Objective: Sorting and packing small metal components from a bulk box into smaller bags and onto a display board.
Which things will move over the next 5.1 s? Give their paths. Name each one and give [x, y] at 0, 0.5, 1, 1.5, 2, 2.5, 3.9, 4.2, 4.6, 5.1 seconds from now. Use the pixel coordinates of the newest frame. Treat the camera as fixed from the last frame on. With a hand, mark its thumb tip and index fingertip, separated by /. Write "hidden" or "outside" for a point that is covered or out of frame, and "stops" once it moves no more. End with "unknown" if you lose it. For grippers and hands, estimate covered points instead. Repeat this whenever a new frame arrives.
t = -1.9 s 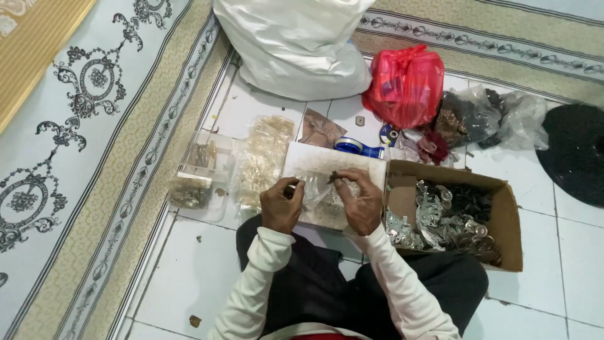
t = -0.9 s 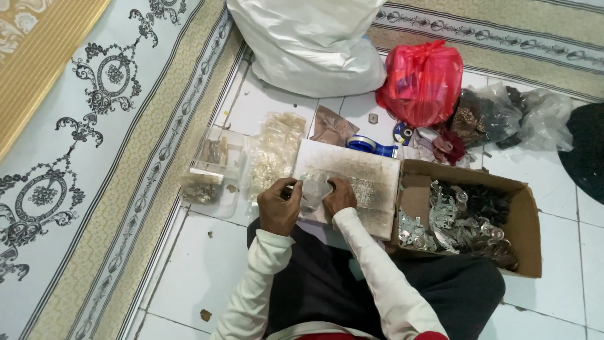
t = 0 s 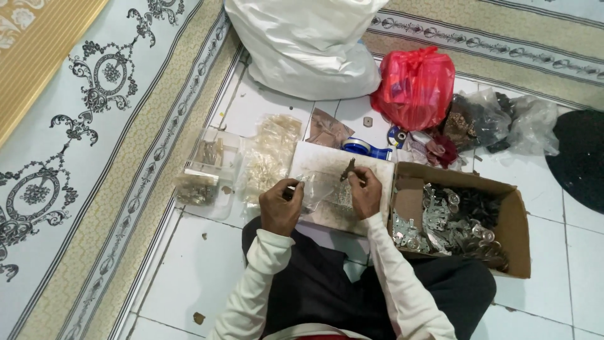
small clear plastic bag: [318, 189] [311, 189] [307, 197] stops
small stack of silver metal pieces: hidden [305, 180] [308, 181] [318, 183] [321, 183] [328, 182] [329, 184] [326, 185] [326, 183] [312, 190]
right hand: [352, 172]/[353, 170] [328, 182]/[321, 176] [302, 184]/[318, 180] [315, 188]/[321, 178] [324, 193]/[322, 181] [322, 189]/[329, 182] [322, 180]/[326, 176] [325, 187]/[327, 184] [322, 185]/[330, 184] [319, 189]/[312, 188]

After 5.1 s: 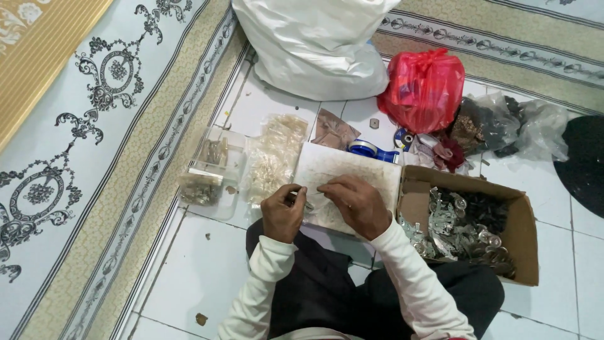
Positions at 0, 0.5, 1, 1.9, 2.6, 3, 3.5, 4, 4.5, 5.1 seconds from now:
small clear plastic bag: [316, 199] [322, 206] [348, 205] [373, 165] [355, 194] [352, 199] [358, 191] [366, 181] [360, 192] [355, 198]
left hand: [304, 188]/[303, 189] [306, 191]/[304, 193] [335, 197]/[333, 202] [362, 170]/[363, 172] [346, 205]/[354, 186] [326, 232]/[345, 215] [347, 203]/[350, 200] [361, 152]/[366, 156] [344, 209]/[346, 209] [329, 230]/[349, 213]
right hand: [327, 190]/[320, 189] [334, 205]/[344, 202] [366, 205]/[365, 206] [397, 173]/[390, 157] [360, 200]/[359, 180] [371, 247]/[354, 216] [370, 210]/[365, 208] [394, 157]/[388, 161] [374, 217]/[370, 214] [364, 242]/[350, 217]

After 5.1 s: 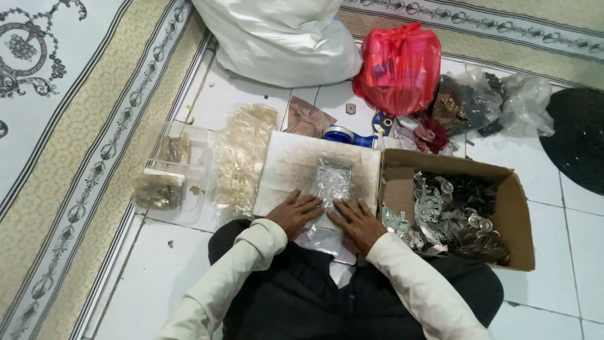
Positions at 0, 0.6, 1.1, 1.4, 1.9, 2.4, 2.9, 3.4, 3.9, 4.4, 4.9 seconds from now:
small clear plastic bag: [331, 191] [334, 189] [333, 191] [332, 188] [332, 187] [330, 185] [330, 185] [329, 183] [329, 179] stops
left hand: [306, 228]/[326, 209] [317, 209]/[308, 211] [318, 209]/[307, 208] [317, 213]/[319, 212] [314, 216]/[315, 211] [315, 204]/[308, 206] [313, 202]/[312, 196] [314, 209]/[315, 206] [312, 194]/[310, 189] [313, 202]/[315, 200] [317, 200]/[316, 194]
right hand: [345, 238]/[326, 212] [345, 216]/[350, 218] [342, 220]/[349, 194] [335, 223]/[333, 217] [331, 224]/[332, 215] [337, 210]/[337, 209] [338, 210]/[338, 201] [331, 216]/[331, 207] [336, 200]/[335, 194] [341, 205]/[335, 203] [336, 199]/[338, 199]

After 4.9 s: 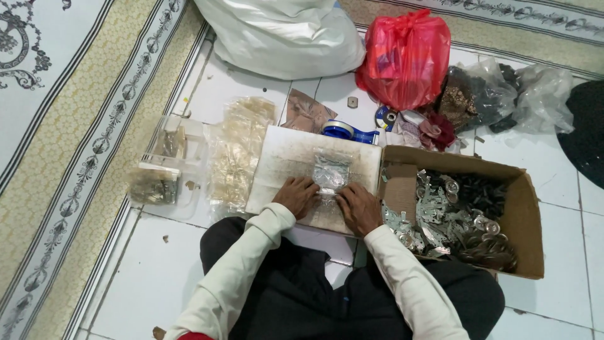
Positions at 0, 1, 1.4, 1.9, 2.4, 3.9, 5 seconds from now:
strip of clear tape: hidden hidden hidden hidden hidden [387, 137] [325, 164]
left hand: [318, 197]/[317, 191] [326, 193]/[324, 191] [339, 207]/[340, 190] [339, 208]/[340, 189] [338, 208]/[339, 189] [335, 211]/[340, 192] [338, 210]/[333, 204]
right hand: [337, 197]/[339, 196] [346, 187]/[347, 183] [363, 172]/[362, 171] [372, 134]/[369, 134] [367, 137]/[371, 140] [380, 143]/[386, 134] [340, 180]/[317, 149]

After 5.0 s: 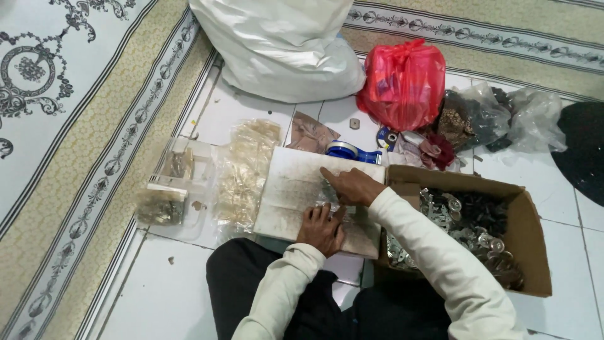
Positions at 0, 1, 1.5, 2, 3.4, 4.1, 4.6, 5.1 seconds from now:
small clear plastic bag: [329, 194] [331, 201] [336, 194] [337, 195] [255, 199] [173, 162] [161, 165] [161, 165]
strip of clear tape: [327, 182] [337, 178] [341, 175] hidden hidden hidden hidden hidden
left hand: [342, 228]/[337, 222] [340, 230]/[335, 224] [339, 229]/[343, 211] [330, 211]/[330, 206] [245, 197]/[241, 189] [153, 160]/[147, 157] [235, 187]/[235, 187] [316, 234]/[314, 229]
right hand: [342, 198]/[320, 168] [340, 188]/[322, 161] [350, 180]/[359, 168] [345, 220]/[345, 222] [251, 198]/[254, 206] [176, 159]/[190, 159] [236, 219]/[233, 215] [334, 248]/[332, 242]

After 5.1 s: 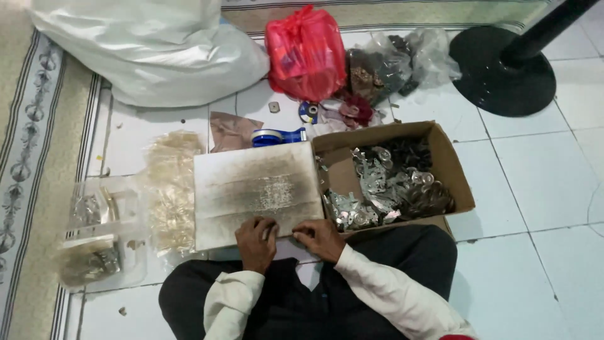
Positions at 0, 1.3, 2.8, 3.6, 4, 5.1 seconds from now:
bunch of silver metal ornaments: hidden hidden [296, 200] [236, 182] [235, 172] [237, 173]
left hand: [276, 226]/[273, 222] [394, 198]/[392, 200] [290, 208]/[288, 207] [232, 189]/[226, 188] [231, 183]/[229, 182] [233, 187]/[235, 167]
right hand: [294, 234]/[292, 229] [406, 198]/[409, 198] [307, 198]/[304, 193] [247, 185]/[251, 165] [241, 174]/[241, 156] [241, 178]/[238, 166]

